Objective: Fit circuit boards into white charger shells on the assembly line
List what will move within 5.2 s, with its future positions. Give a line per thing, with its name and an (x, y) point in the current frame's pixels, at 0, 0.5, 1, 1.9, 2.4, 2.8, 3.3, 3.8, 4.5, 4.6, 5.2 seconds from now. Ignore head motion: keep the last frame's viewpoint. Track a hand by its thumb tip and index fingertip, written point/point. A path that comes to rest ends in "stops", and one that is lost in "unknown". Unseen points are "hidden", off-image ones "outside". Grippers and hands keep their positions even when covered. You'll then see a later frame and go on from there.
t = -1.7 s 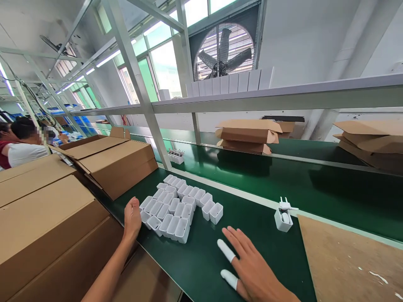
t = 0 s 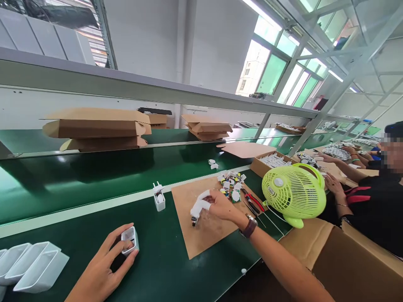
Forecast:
white charger shell: (130, 240) (128, 243) (127, 242) (124, 239) (122, 242) (124, 240) (127, 247) (132, 249) stops
green circuit board with plug: (196, 215) (151, 263) (151, 263) (153, 238) (148, 243) (155, 244) (149, 227) (145, 235) (141, 243) stops
green circuit board with plug: (213, 164) (203, 164) (205, 183) (209, 195) stops
right hand: (200, 201)/(196, 201) (200, 173)/(200, 168) (212, 182)/(210, 180) (160, 248)/(151, 235) (159, 246)/(146, 227) (165, 246)/(149, 233) (159, 230)/(152, 214) (156, 240)/(148, 221) (157, 245)/(141, 239) stops

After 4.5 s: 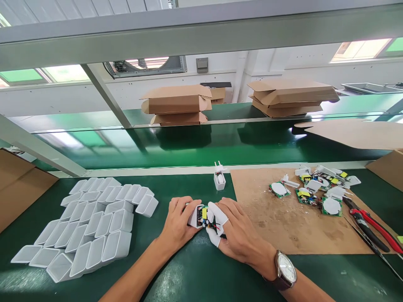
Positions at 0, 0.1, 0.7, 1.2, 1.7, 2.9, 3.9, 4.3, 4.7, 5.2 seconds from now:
white charger shell: (196, 216) (196, 216) (197, 216) (197, 216) (202, 213) (198, 215) (204, 215) (199, 206) (209, 208) (206, 214)
left hand: (200, 216)/(200, 203) (200, 215)/(200, 203) (201, 216)/(201, 203) (202, 214)/(201, 202) (206, 221)/(204, 196) (195, 212)/(201, 204) (208, 225)/(196, 199) (199, 213)/(190, 194) (206, 214)/(203, 197) (215, 226)/(200, 203)
right hand: (219, 224)/(206, 214) (219, 224)/(207, 216) (220, 225)/(207, 214) (220, 224)/(211, 219) (218, 216)/(209, 205) (210, 220)/(201, 212) (210, 208)/(203, 209) (215, 205)/(208, 199) (207, 220)/(211, 201) (213, 205)/(204, 208)

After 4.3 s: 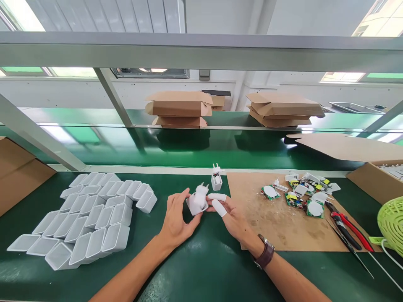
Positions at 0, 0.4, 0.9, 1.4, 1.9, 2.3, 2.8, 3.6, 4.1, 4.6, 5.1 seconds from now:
white charger shell: (197, 202) (207, 205) (204, 209) (202, 211) (203, 183) (213, 179) stops
green circuit board with plug: hidden hidden hidden hidden (203, 178) (213, 176) stops
white charger shell: (146, 201) (146, 201) (146, 201) (146, 201) (146, 201) (146, 201) (187, 202) (191, 205) (186, 202) (193, 204) (196, 207)
green circuit board with plug: (270, 192) (270, 192) (270, 192) (270, 192) (270, 192) (270, 192) (270, 192) (214, 206) (215, 209) (208, 204) (205, 207)
left hand: (196, 209)/(190, 191) (203, 210)/(202, 194) (211, 221)/(200, 198) (211, 221)/(199, 198) (202, 191)/(197, 178) (188, 196)/(188, 185) (186, 204)/(179, 207) (193, 211)/(193, 194) (179, 204)/(193, 196) (193, 209)/(192, 189) (194, 213)/(198, 193)
right hand: (213, 201)/(206, 196) (205, 215)/(209, 198) (211, 201)/(202, 205) (207, 206)/(200, 207) (221, 193)/(225, 178) (223, 194)/(224, 178) (236, 193)/(233, 179) (211, 213)/(208, 200) (224, 214)/(212, 201) (217, 213)/(212, 197) (216, 216)/(207, 201)

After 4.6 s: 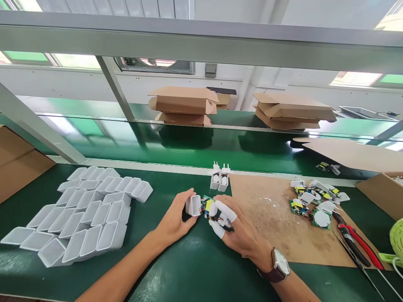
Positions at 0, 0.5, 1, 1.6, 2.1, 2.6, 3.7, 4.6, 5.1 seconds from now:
white charger shell: (193, 206) (196, 209) (197, 210) (197, 210) (196, 209) (196, 212) (197, 211) (202, 212) (200, 210)
left hand: (193, 211)/(193, 190) (194, 215)/(199, 195) (197, 216)/(198, 194) (197, 216)/(199, 194) (198, 216)/(199, 194) (198, 217)/(198, 194) (197, 216)/(199, 193) (200, 222)/(203, 197) (195, 214)/(196, 191)
right hand: (219, 218)/(215, 202) (217, 220)/(209, 205) (216, 219)/(211, 201) (218, 218)/(210, 203) (216, 219)/(210, 202) (214, 221)/(209, 204) (216, 220)/(210, 204) (214, 220)/(210, 202) (210, 221)/(200, 211)

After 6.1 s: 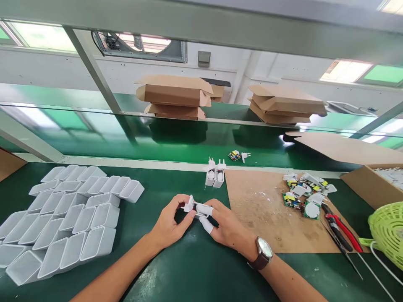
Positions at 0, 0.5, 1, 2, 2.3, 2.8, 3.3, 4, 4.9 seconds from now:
white charger shell: (199, 211) (199, 212) (197, 213) (197, 209) (199, 207) (199, 215) (186, 185) (202, 176) (202, 176)
green circuit board with plug: (200, 212) (198, 210) (197, 210) hidden hidden hidden (186, 182) (202, 172) (202, 172)
white charger shell: (132, 191) (132, 191) (132, 191) (132, 191) (132, 191) (132, 191) (132, 191) (132, 191) (185, 203)
green circuit board with plug: (236, 155) (226, 158) (256, 173) (263, 197) (263, 197) (263, 197) (263, 197) (263, 197) (216, 207)
left hand: (190, 210)/(191, 203) (190, 211)/(191, 195) (187, 212)/(188, 193) (193, 217)/(182, 185) (192, 214)/(187, 187) (200, 224)/(193, 198) (186, 192)/(178, 175) (137, 189)/(130, 192) (188, 214)/(190, 201)
right hand: (203, 219)/(193, 210) (230, 160)/(227, 152) (251, 174)/(250, 166) (203, 217)/(195, 211) (203, 215)/(199, 207) (203, 207)/(195, 210) (203, 218)/(194, 209) (200, 229)/(194, 224) (215, 213)/(218, 198)

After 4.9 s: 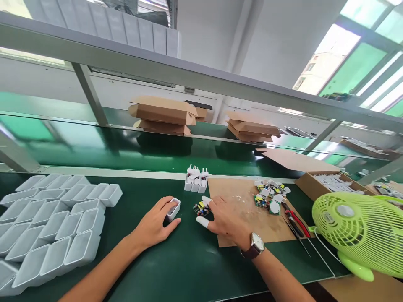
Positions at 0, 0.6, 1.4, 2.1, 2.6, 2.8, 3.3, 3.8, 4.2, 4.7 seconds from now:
white charger shell: (173, 208) (177, 213) (178, 212) (178, 213) (178, 212) (178, 212) (181, 215) (174, 213) (182, 211) (181, 214)
green circuit board with plug: (201, 209) (194, 217) (188, 209) (188, 208) (188, 208) (188, 208) (188, 211) (180, 210) (180, 207) (179, 213)
left hand: (176, 217)/(178, 205) (178, 226)/(179, 198) (181, 217)/(183, 199) (183, 219)/(184, 200) (183, 218)/(184, 200) (184, 217)/(184, 199) (184, 222)/(186, 202) (176, 213)/(177, 191) (183, 224)/(175, 192) (182, 218)/(178, 195)
right hand: (200, 215)/(203, 201) (205, 221)/(194, 208) (202, 216)/(191, 205) (200, 216)/(192, 201) (201, 216)/(192, 200) (201, 217)/(191, 201) (194, 221)/(190, 202) (185, 217)/(177, 209) (189, 216)/(180, 213) (191, 217)/(184, 211)

